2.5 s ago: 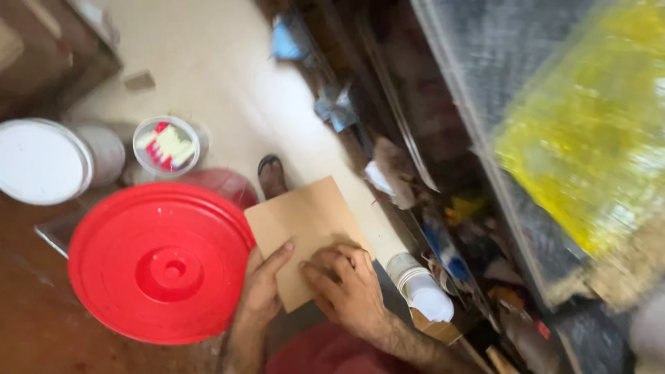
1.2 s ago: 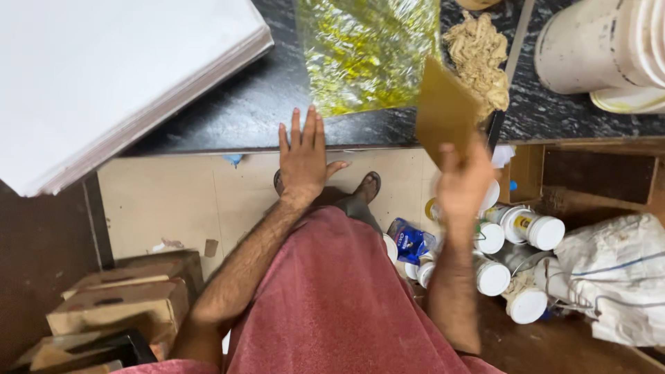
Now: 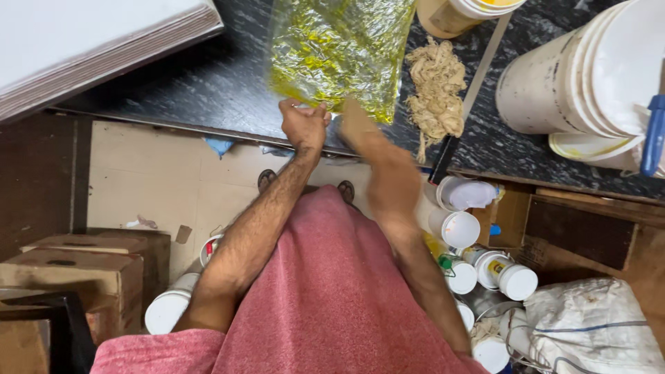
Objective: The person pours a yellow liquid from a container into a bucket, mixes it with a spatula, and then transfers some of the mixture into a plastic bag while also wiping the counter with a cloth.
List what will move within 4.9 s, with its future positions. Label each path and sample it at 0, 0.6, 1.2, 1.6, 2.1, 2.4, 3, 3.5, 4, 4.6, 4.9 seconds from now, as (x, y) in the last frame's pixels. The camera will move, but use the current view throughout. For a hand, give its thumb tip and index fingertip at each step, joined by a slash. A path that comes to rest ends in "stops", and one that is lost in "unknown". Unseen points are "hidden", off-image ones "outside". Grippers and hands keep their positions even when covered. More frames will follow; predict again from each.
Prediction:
square brown and gold cardboard piece: (362, 130) (357, 118) (259, 119) (290, 40) (312, 97) (363, 62) (390, 66) (391, 66) (276, 81) (285, 106) (269, 118)
clear plastic bag with yellow gel: (339, 52) (307, 41) (314, 47) (297, 22) (318, 34) (295, 30) (295, 20) (286, 24) (291, 13) (262, 9) (300, 34)
left hand: (323, 104)/(302, 102) (311, 153)/(280, 111) (286, 148)/(284, 130) (281, 148)/(284, 117) (289, 144)/(290, 123) (283, 144)/(288, 114) (282, 140)/(285, 109) (278, 143)/(281, 112) (282, 148)/(281, 120) (287, 151)/(283, 117) (306, 159)/(304, 137)
right hand: (378, 163)/(369, 141) (374, 149)/(360, 124) (260, 145)/(259, 119) (313, 71)/(301, 39) (305, 121)/(314, 101) (368, 93)/(368, 80) (400, 96)/(397, 85) (398, 95)/(398, 84) (280, 105)/(278, 83) (303, 124)/(287, 104) (277, 138)/(267, 115)

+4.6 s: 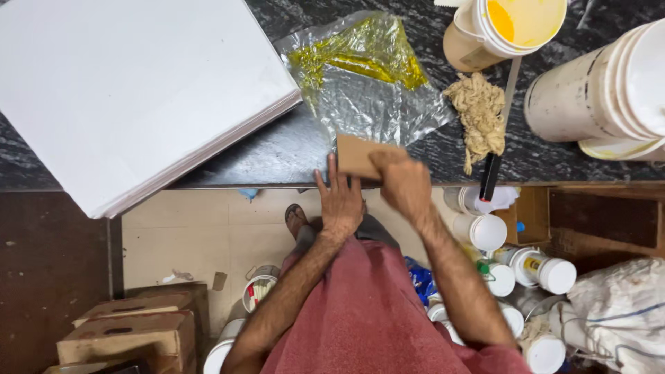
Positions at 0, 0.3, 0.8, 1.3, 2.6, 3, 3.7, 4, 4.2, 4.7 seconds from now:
square brown and gold cardboard piece: (370, 159) (357, 171) (321, 69) (380, 150) (388, 125) (415, 180) (412, 159) (438, 119) (397, 142) (345, 132)
clear plastic bag with yellow gel: (362, 83) (375, 93) (385, 83) (385, 97) (392, 110) (394, 121) (388, 108) (380, 111) (391, 102) (387, 111)
left hand: (360, 195)/(354, 165) (368, 197)/(363, 177) (367, 190)/(361, 169) (394, 195)/(370, 167) (400, 197)/(355, 155) (375, 177)/(361, 148) (403, 176)/(359, 139) (409, 171)/(359, 138) (403, 179)/(362, 140) (391, 174)/(368, 144)
right hand: (389, 173)/(373, 156) (366, 188)/(356, 169) (305, 90)/(309, 79) (406, 177)/(388, 151) (399, 140)/(396, 134) (412, 210)/(415, 182) (427, 176)/(414, 158) (449, 131)/(440, 113) (404, 166)/(403, 146) (351, 153)/(352, 137)

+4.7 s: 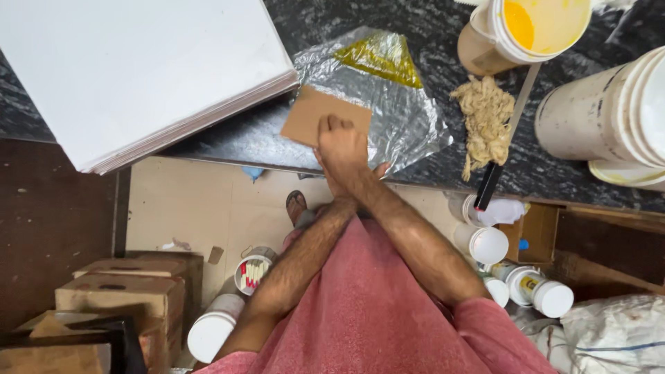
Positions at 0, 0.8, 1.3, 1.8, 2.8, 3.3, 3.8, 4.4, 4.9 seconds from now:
square brown and gold cardboard piece: (325, 119) (372, 131) (344, 104) (423, 152) (459, 117) (453, 112) stops
clear plastic bag with yellow gel: (372, 102) (369, 102) (385, 118) (360, 122) (356, 154) (346, 175) (455, 138) (636, 121) (630, 97)
left hand: (374, 167)/(351, 134) (375, 184)/(345, 152) (388, 175)/(332, 157) (394, 187)/(345, 155) (333, 145)/(297, 114) (323, 152)/(309, 152) (388, 119)/(421, 109) (592, 99)/(594, 83) (610, 95)/(619, 87)
right hand: (330, 142)/(330, 125) (370, 144)/(372, 131) (341, 129)/(341, 110) (432, 165)/(414, 146) (442, 148)/(445, 116) (386, 160)/(398, 156) (503, 100)/(516, 93) (661, 76)/outside (636, 82)/(642, 80)

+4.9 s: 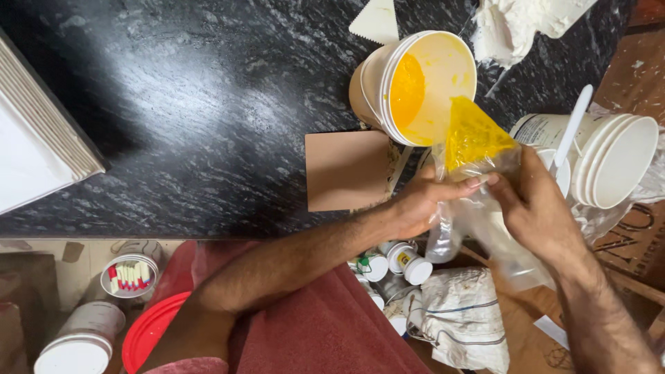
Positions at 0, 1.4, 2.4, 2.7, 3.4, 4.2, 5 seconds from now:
clear plastic bag with yellow gel: (486, 187) (464, 198) (466, 202) (467, 201) (457, 201) (344, 235) (253, 182)
left hand: (471, 186)/(481, 168) (446, 175)/(456, 158) (445, 193)/(447, 196) (447, 188)/(450, 200) (442, 180)/(444, 187) (332, 213)/(339, 209) (215, 185)/(218, 162)
right hand: (492, 179)/(497, 170) (446, 147)/(442, 162) (427, 123)/(437, 139) (426, 119)/(441, 128) (424, 109)/(430, 111) (450, 134)/(432, 113) (320, 192)/(347, 174)

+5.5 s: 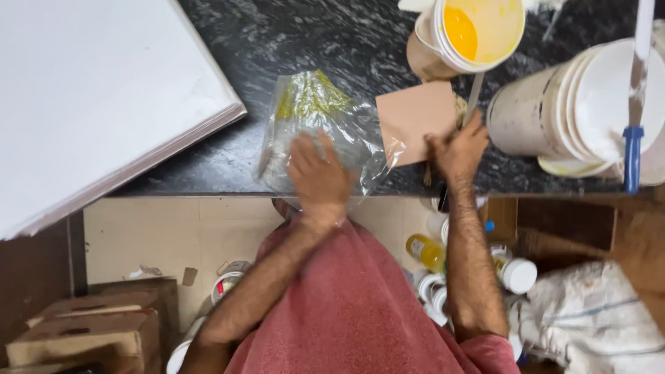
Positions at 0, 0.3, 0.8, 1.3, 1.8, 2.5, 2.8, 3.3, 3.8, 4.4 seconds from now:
square brown and gold cardboard piece: (418, 123) (455, 114) (292, 140) (295, 117) (293, 91) (328, 128) (334, 113) (350, 147) (328, 119) (387, 97)
clear plastic bag with yellow gel: (322, 140) (324, 119) (322, 103) (326, 99) (333, 103) (297, 115) (287, 132) (289, 128) (290, 131) (293, 142)
left hand: (359, 169)/(320, 127) (358, 166)/(324, 127) (319, 148)/(286, 125) (307, 146)/(279, 125) (307, 153)/(277, 127) (341, 156)/(282, 131) (341, 179)/(277, 135) (346, 164)/(291, 138) (334, 177)/(295, 139) (357, 173)/(291, 148)
right hand: (433, 131)/(484, 108) (459, 128)/(477, 108) (317, 158)/(298, 138) (309, 139)/(312, 107) (299, 113)/(303, 80) (343, 146)/(334, 117) (349, 121)/(335, 99) (364, 160)/(359, 135) (330, 138)/(336, 111) (382, 137)/(401, 93)

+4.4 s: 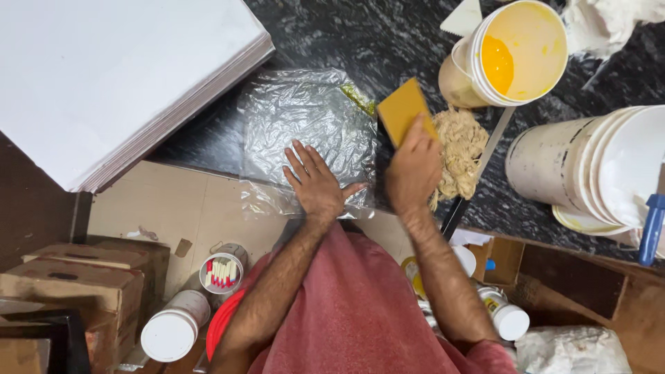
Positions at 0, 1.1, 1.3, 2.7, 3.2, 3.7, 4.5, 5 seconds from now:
clear plastic bag with yellow gel: (309, 140) (333, 187) (386, 175) (534, 188) (515, 195) (421, 224) (311, 185) (324, 189)
left hand: (364, 183)/(305, 146) (344, 139)/(334, 136) (406, 125)/(404, 136) (528, 161)/(522, 152) (513, 178)/(512, 160) (430, 151)/(440, 159) (289, 160)/(293, 154) (289, 155)/(297, 167)
right hand: (396, 152)/(423, 112) (388, 166)/(410, 139) (445, 159)/(453, 138) (544, 88)/(534, 98) (542, 85)/(536, 96) (549, 130)/(545, 83) (486, 176)/(509, 114) (525, 150)/(579, 99)

